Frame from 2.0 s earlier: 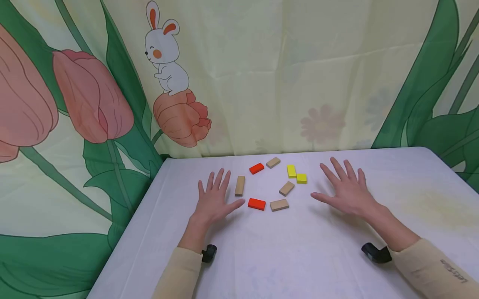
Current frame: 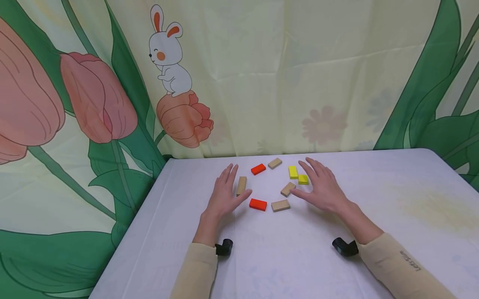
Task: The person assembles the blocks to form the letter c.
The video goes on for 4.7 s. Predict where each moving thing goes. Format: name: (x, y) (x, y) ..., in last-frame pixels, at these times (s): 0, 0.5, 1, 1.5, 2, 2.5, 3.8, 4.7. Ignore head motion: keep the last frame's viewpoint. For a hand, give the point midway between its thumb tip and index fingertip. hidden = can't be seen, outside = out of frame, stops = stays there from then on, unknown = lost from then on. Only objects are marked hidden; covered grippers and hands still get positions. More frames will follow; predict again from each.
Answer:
right hand: (299, 177) (292, 177) (286, 181) (279, 185) (270, 192) (265, 199) (263, 208) (263, 209)

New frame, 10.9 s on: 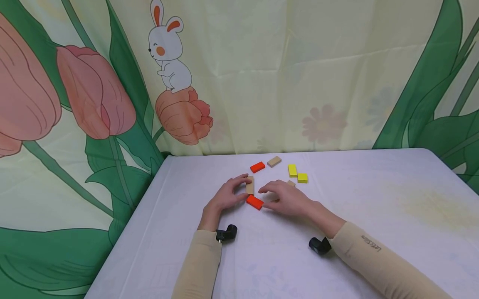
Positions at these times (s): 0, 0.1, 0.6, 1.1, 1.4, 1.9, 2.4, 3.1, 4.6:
right hand: (264, 200) (265, 200) (271, 201) (278, 203) (281, 204) (285, 205) (284, 207) (280, 211) unknown

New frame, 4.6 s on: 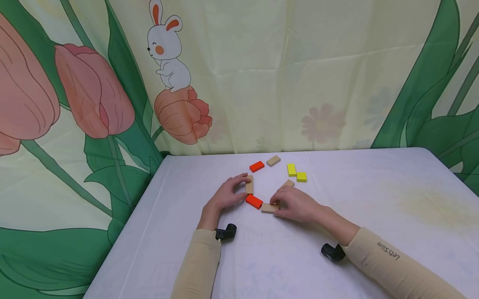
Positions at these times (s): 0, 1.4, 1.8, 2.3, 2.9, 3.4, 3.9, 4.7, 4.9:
plain wooden block: (288, 184) (288, 184) (288, 184) (288, 184) (287, 187) (287, 187) (286, 189) (287, 194) (287, 195)

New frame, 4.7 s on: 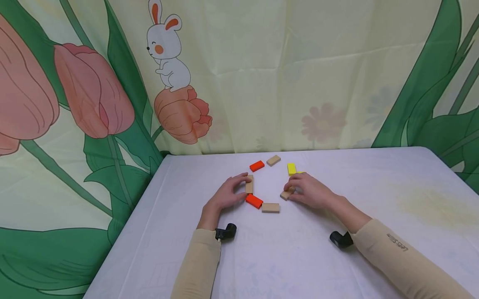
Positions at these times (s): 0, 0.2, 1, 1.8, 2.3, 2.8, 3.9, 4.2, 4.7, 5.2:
plain wooden block: (287, 194) (287, 195) (288, 202) stops
right hand: (290, 197) (290, 198) (291, 206) (291, 208) (291, 208) (291, 208) (293, 204) (294, 197) (294, 190) (297, 182)

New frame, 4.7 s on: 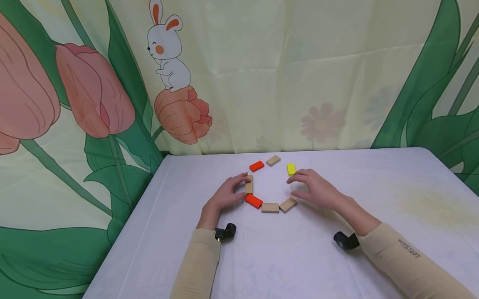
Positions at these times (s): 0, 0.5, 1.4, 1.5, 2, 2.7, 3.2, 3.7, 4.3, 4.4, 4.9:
small yellow block: (301, 176) (301, 176) (301, 176) (301, 176) (300, 176) (301, 176) (301, 176) (299, 178) (294, 182) stops
right hand: (294, 190) (297, 182) (303, 176) (304, 176) (304, 176) (305, 177) (305, 177) (304, 178) (298, 183) (297, 183) (296, 187)

